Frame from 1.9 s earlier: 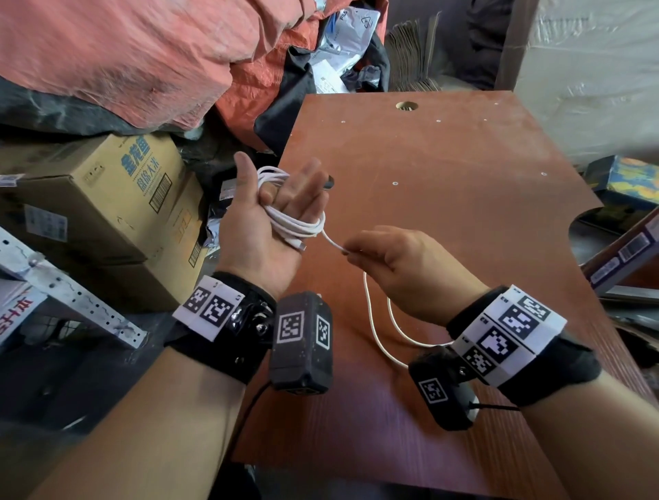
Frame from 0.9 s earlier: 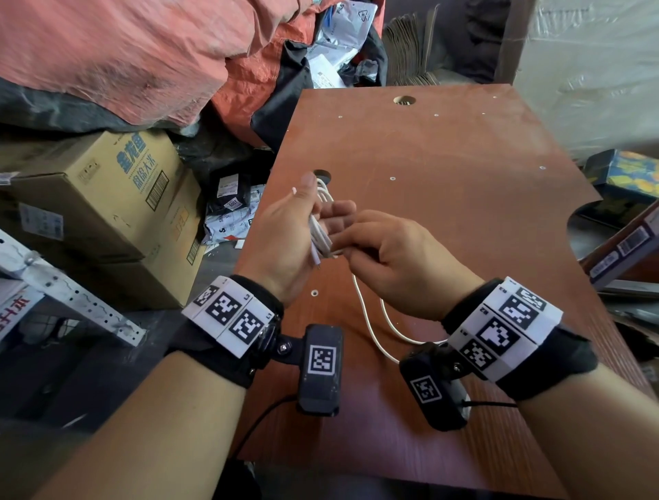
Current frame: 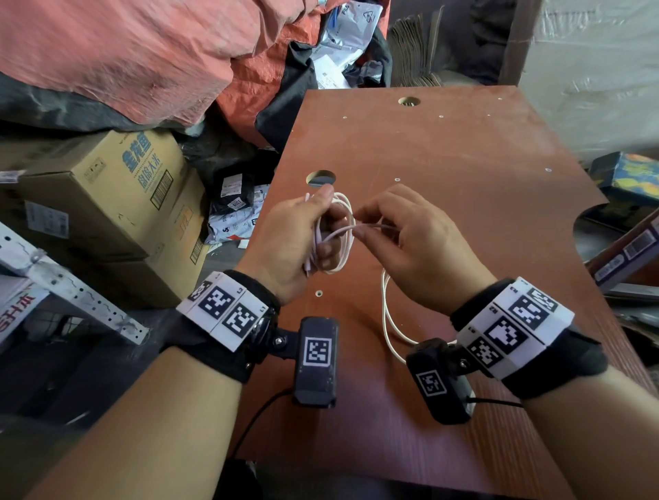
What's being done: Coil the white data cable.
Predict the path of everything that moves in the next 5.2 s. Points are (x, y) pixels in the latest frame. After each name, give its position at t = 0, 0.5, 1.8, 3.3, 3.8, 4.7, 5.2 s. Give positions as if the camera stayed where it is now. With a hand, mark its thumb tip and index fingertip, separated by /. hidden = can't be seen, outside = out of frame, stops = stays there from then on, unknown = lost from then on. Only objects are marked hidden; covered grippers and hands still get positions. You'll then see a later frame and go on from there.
white data cable: (334, 233) (344, 248) (343, 240) (356, 236) (329, 215) (360, 245) (352, 247)
left hand: (330, 188)/(342, 222) (346, 204)/(353, 236) (331, 188)/(362, 229) (343, 186)/(319, 221) (297, 168)/(287, 208) (353, 207)/(323, 230) (362, 227)/(362, 236)
right hand: (357, 227)/(361, 224) (360, 220)/(376, 227) (385, 195)/(396, 206) (386, 187)/(398, 198) (400, 185)/(398, 197) (356, 225)/(354, 234) (370, 225)/(370, 240)

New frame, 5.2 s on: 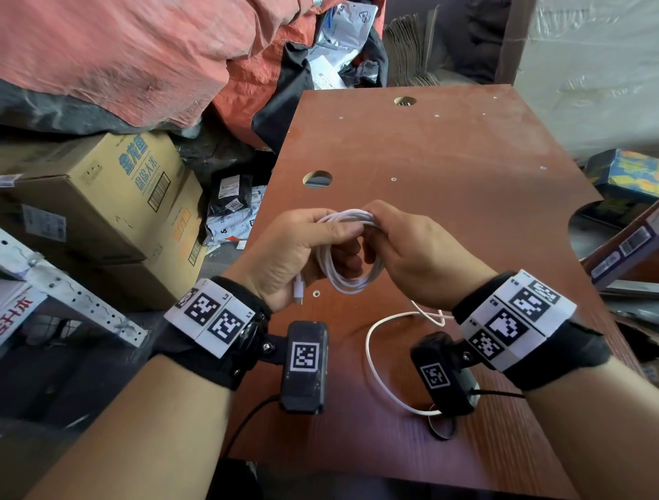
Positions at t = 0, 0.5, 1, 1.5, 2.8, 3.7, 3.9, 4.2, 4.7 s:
white data cable: (348, 247) (356, 244) (316, 212) (308, 224) (330, 237) (349, 242) stops
left hand: (357, 227)/(359, 237) (349, 192)/(314, 231) (281, 162)/(268, 210) (278, 158)/(293, 207) (330, 192)/(334, 217) (349, 195)/(343, 232) (351, 185)/(334, 229) (368, 208)/(341, 237) (363, 207)/(342, 237)
right hand: (366, 225)/(365, 240) (355, 223)/(353, 224) (359, 237)/(354, 247) (360, 258)/(363, 279) (365, 264)/(363, 272) (356, 223)/(369, 222) (367, 209)/(367, 206) (379, 199)/(376, 199) (376, 192)/(382, 195)

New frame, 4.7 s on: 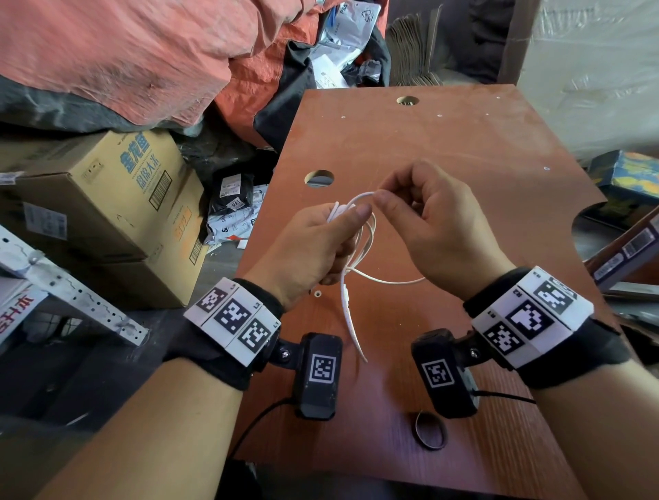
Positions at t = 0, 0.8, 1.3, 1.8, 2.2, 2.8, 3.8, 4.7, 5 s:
white data cable: (355, 242) (335, 210) (314, 198) (310, 195) (307, 195) (334, 205) (337, 216) (338, 218) (331, 215)
left hand: (365, 207)/(344, 237) (299, 163)/(284, 210) (263, 153)/(262, 207) (262, 151)/(261, 204) (255, 154)/(254, 202) (299, 168)/(279, 215) (267, 160)/(342, 206) (309, 193)/(341, 205) (298, 190)/(327, 206)
right hand: (379, 192)/(385, 195) (391, 194)/(385, 206) (380, 199)/(375, 206) (375, 210)/(356, 202) (370, 219)/(353, 221) (340, 227)/(341, 226) (365, 223)/(364, 229) (358, 225)/(361, 231) (397, 174)/(382, 208)

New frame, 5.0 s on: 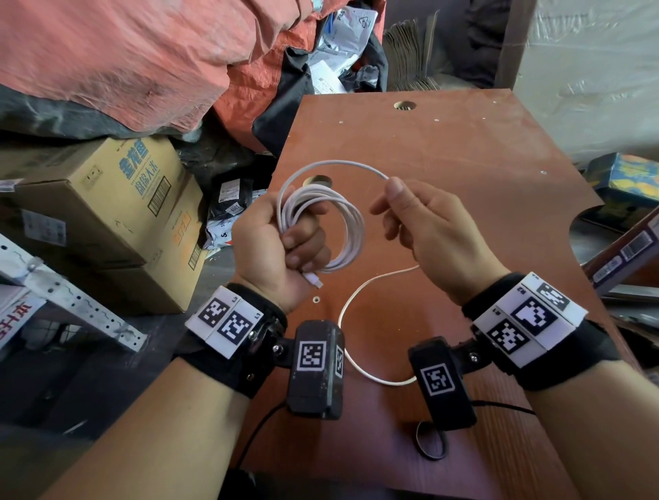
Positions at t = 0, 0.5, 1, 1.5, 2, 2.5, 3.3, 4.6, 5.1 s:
white data cable: (327, 222) (312, 212) (308, 208) (301, 216) (307, 220) (308, 224) (317, 230) (323, 201) (323, 210)
left hand: (295, 198)/(323, 213) (255, 165)/(289, 203) (250, 167)/(269, 205) (248, 164)/(281, 198) (266, 169)/(292, 199) (277, 173)/(312, 196) (304, 175)/(324, 191) (352, 202)/(335, 221) (341, 203)/(324, 220)
right hand: (393, 181)/(379, 215) (383, 227)/(361, 233) (361, 239)/(340, 241) (347, 254)/(342, 259) (355, 267)/(368, 278) (339, 266)/(338, 263) (351, 246)/(343, 251) (365, 208)/(381, 211) (390, 193)/(379, 187)

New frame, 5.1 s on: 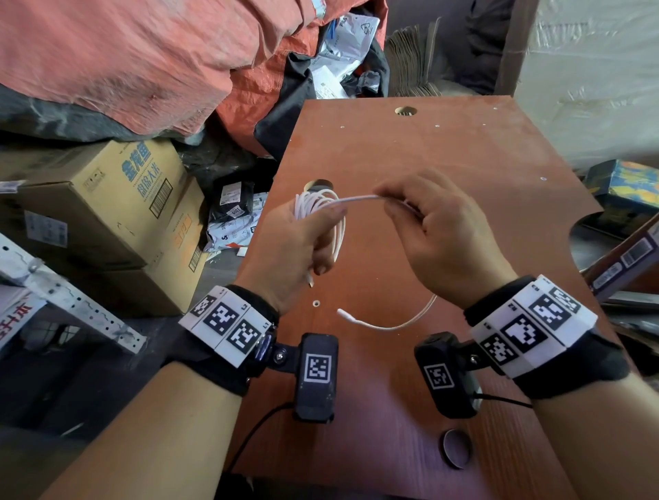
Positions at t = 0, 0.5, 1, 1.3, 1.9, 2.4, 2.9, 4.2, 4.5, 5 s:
white data cable: (324, 214) (321, 210) (333, 221) (330, 225) (340, 233) (319, 212) (305, 205) (305, 220) (310, 225) (313, 232)
left hand: (342, 208)/(325, 225) (323, 198)/(323, 220) (331, 202)/(321, 230) (342, 215)/(329, 228) (323, 190)/(298, 237) (275, 170)/(263, 221) (248, 165)/(255, 219) (277, 168)/(305, 192) (294, 175)/(315, 193) (305, 187)/(323, 192)
right hand: (390, 199)/(380, 193) (389, 197)/(390, 202) (401, 191)/(401, 200) (399, 191)/(400, 199) (400, 190)/(403, 196) (390, 209)/(383, 214) (367, 229)/(351, 226) (350, 270)/(361, 291) (341, 278)/(359, 293) (349, 287)/(353, 291)

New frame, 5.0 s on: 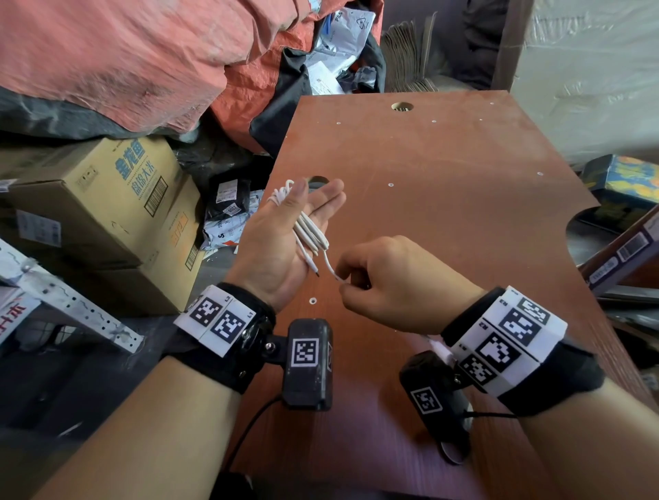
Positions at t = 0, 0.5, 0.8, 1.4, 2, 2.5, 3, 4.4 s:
white data cable: (308, 229) (314, 237) (317, 239) (323, 233) (347, 252) (353, 259) (353, 259) (341, 285)
left hand: (300, 183)/(318, 188) (322, 194)/(331, 204) (327, 198)/(335, 214) (340, 209)/(335, 222) (344, 204)/(347, 239) (356, 221)/(336, 247) (356, 243)/(331, 246) (359, 266)/(346, 274)
right hand: (345, 283)/(349, 287) (331, 290)/(340, 284) (340, 290)/(332, 286) (344, 261)/(333, 251) (347, 231)/(353, 228) (364, 214)/(362, 210) (372, 212)/(361, 206) (355, 272)/(330, 230)

